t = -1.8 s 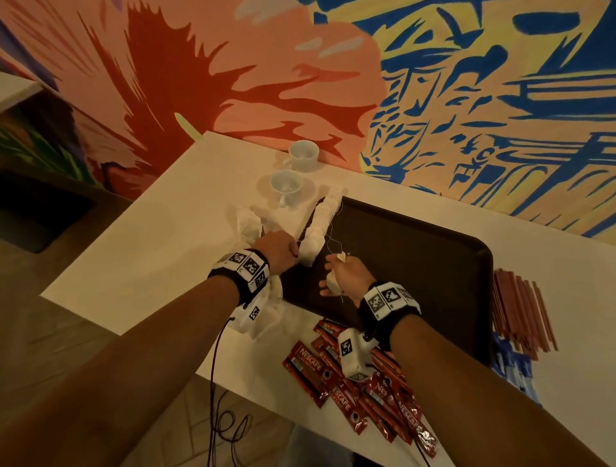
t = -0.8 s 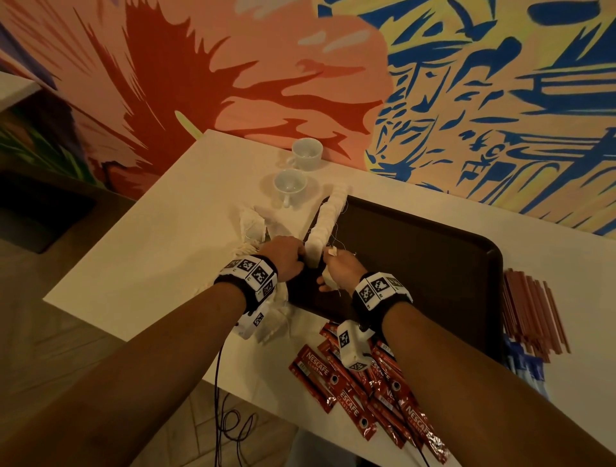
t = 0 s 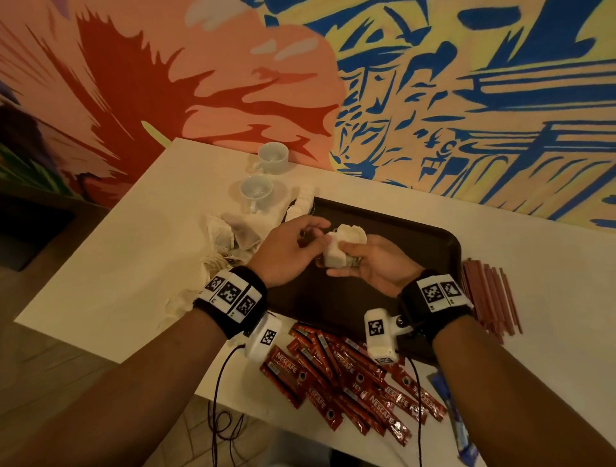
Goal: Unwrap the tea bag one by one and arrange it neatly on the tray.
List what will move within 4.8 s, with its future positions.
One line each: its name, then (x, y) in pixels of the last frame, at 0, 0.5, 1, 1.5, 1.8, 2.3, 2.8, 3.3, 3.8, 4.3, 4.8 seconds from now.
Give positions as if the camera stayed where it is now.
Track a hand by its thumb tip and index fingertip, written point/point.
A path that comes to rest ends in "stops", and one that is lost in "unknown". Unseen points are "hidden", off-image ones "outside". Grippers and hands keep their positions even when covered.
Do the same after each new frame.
small bunch of white tea bags: (346, 243) (381, 223) (418, 210) (394, 237) (389, 232) (369, 261) (348, 252) (345, 251) (342, 242) (372, 230) (393, 237)
white tea bag: (332, 251) (343, 233) (347, 228) (364, 237) (360, 236) (279, 223) (277, 263) (276, 265) (269, 260) hidden hidden
white tea bag: hidden hidden hidden hidden hidden hidden hidden hidden hidden (334, 220) (379, 236)
left hand: (328, 235)/(330, 224) (338, 221)/(335, 221) (343, 213)/(338, 213) (363, 231)/(364, 220) (358, 225)/(360, 220) (277, 213)/(277, 214) (272, 263)/(273, 262) (273, 245)/(282, 246) (278, 225)/(281, 220) (313, 206)/(320, 202) (341, 217)/(341, 216)
right hand: (339, 243)/(324, 241) (365, 219)/(358, 221) (406, 216)/(386, 204) (362, 239)/(361, 248) (358, 239)/(366, 249) (357, 250)/(343, 251) (336, 246)/(321, 244) (332, 246)/(319, 243) (339, 235)/(319, 231) (339, 222)/(329, 221) (348, 257)/(342, 250)

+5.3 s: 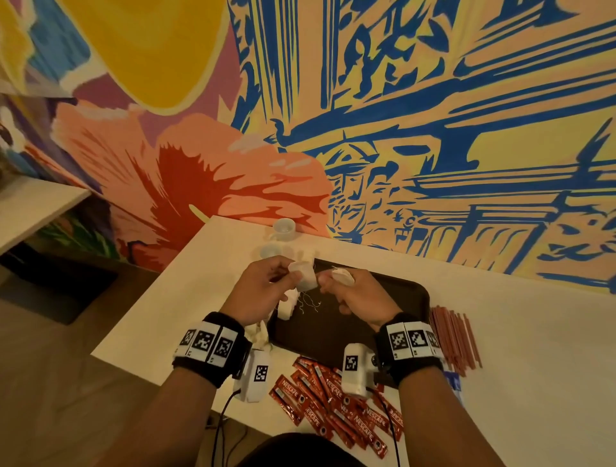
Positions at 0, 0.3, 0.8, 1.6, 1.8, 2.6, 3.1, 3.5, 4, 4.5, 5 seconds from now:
small bunch of white tea bags: (342, 277) (337, 270) (324, 260) (339, 244) (345, 232) (340, 246) (324, 255) (309, 242) (282, 258) (269, 305) (278, 323)
white tea bag: (303, 275) (275, 270) (277, 308) (275, 309) hidden hidden hidden hidden hidden hidden hidden
white tea bag: hidden hidden hidden hidden hidden (309, 215) (317, 235) (296, 227) (276, 244) (268, 299) (282, 317)
left hand: (299, 273)/(301, 274) (275, 271)/(274, 273) (282, 308)/(281, 307) (293, 264)/(295, 261) (302, 234)/(305, 237) (304, 209)/(304, 209) (320, 231)/(323, 233) (306, 232)/(308, 229) (283, 249)/(284, 247) (272, 301)/(273, 300) (283, 314)/(287, 314)
right hand: (321, 277)/(317, 280) (328, 279)/(317, 273) (315, 271)/(308, 262) (332, 247)/(330, 239) (336, 235)/(339, 224) (336, 257)/(332, 243) (323, 252)/(318, 253) (307, 248)/(307, 246) (286, 277)/(285, 270) (286, 314)/(288, 311) (290, 329)/(291, 325)

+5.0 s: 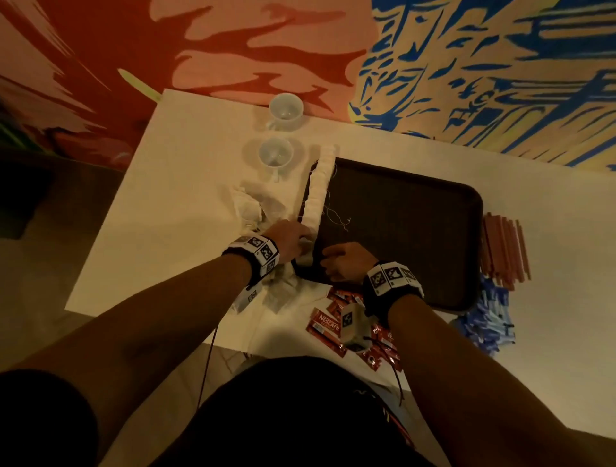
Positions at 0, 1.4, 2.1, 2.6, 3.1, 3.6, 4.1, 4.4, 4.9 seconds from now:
handful of white tea bags: hidden (260, 250) (265, 249) (241, 244) (306, 263) (372, 261) (443, 250) (500, 255) (524, 265)
white tea bag: hidden hidden (283, 259) (323, 241) hidden hidden hidden hidden hidden
white tea bag: hidden hidden hidden hidden hidden hidden hidden (459, 252) (447, 275)
left hand: (309, 243)/(312, 239) (240, 259)/(242, 251) (265, 260)/(265, 246) (244, 242)/(239, 247) (304, 261)/(303, 264) (357, 249)/(360, 233) (416, 262)/(412, 242) (463, 278)/(458, 249) (441, 294)/(439, 282)
right hand: (325, 264)/(321, 255) (302, 265)/(306, 262) (285, 265)/(288, 263) (325, 245)/(317, 229) (301, 215)/(277, 246) (357, 251)/(342, 253) (414, 253)/(404, 234) (467, 239)/(454, 236) (501, 238)/(483, 235)

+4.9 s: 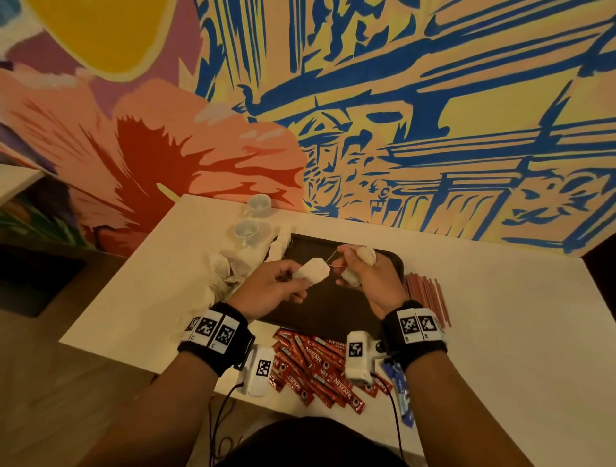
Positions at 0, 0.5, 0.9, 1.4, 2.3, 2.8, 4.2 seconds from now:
handful of white tea bags: (359, 265) (366, 260) (301, 262) (315, 256) (322, 248) (322, 249) (341, 252)
white tea bag: (312, 272) (257, 258) (273, 244) (273, 218) (293, 231) stops
left hand: (307, 283)/(310, 279) (266, 266)/(267, 256) (280, 252)/(283, 247) (275, 219)/(275, 223) (293, 227)/(295, 229) (295, 227)/(300, 226) (313, 258)/(317, 250)
right hand: (347, 251)/(338, 250) (349, 255)/(348, 243) (280, 263)/(285, 268) (309, 257)/(300, 258) (316, 241)/(312, 246) (317, 244)/(315, 249) (322, 250)/(321, 249)

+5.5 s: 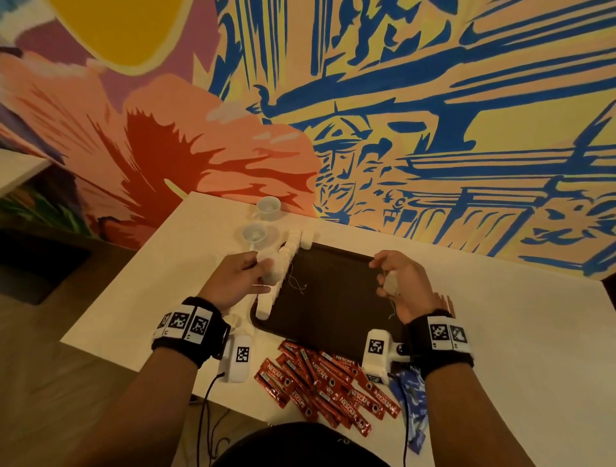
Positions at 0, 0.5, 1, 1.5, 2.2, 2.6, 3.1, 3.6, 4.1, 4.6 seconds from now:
handful of white tea bags: (391, 283) (321, 246) (336, 242) (327, 247) (336, 270) (333, 267) (337, 270) stops
white tea bag: (269, 267) (291, 237) (307, 230) (297, 239) (297, 233) (303, 238) (304, 242) (305, 240) (303, 243) (304, 245)
left hand: (270, 261)/(274, 269) (292, 234)/(295, 248) (295, 254)/(301, 250) (291, 223)/(296, 218) (295, 231)/(297, 234) (306, 238)/(309, 237) (310, 237)/(315, 229) (306, 234)/(313, 231) (305, 241)/(311, 237) (306, 234)/(310, 224)
right hand: (384, 265)/(372, 260) (293, 247)/(298, 251) (312, 240)/(316, 244) (304, 251)/(306, 253) (332, 264)/(324, 261) (329, 260)/(322, 256) (333, 261)/(325, 259) (335, 265)/(327, 261) stops

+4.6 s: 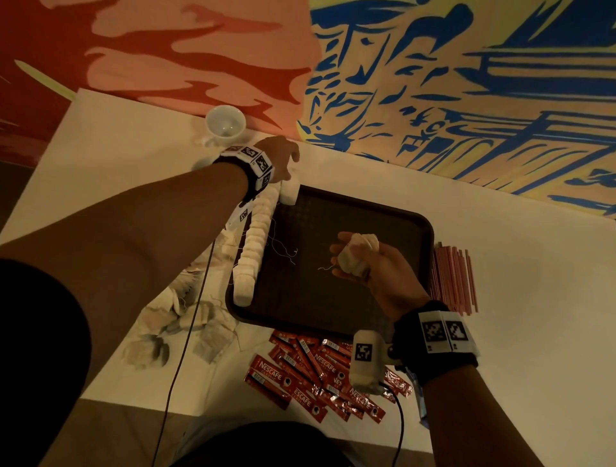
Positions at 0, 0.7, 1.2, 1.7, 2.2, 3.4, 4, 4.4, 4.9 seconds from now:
handful of white tea bags: (358, 255) (372, 275) (421, 322) (449, 327) (390, 262) (313, 211) (318, 205) (313, 203) (309, 201)
white tea bag: hidden hidden (378, 327) (345, 345) (258, 196) (289, 190) stops
left hand: (291, 175)/(295, 156) (307, 260)/(309, 243) (377, 335)/(373, 305) (338, 338)/(341, 368) (261, 199)/(253, 205) (276, 189)/(287, 185) (283, 201)/(283, 201) (281, 208)/(283, 206) (280, 213)/(279, 209)
right hand: (356, 242)/(340, 239) (361, 268)/(352, 263) (393, 319)/(375, 308) (444, 302)/(404, 311) (388, 254)/(367, 251) (298, 218)/(301, 212) (308, 209)/(300, 212) (302, 208)/(296, 211) (298, 212)/(297, 209)

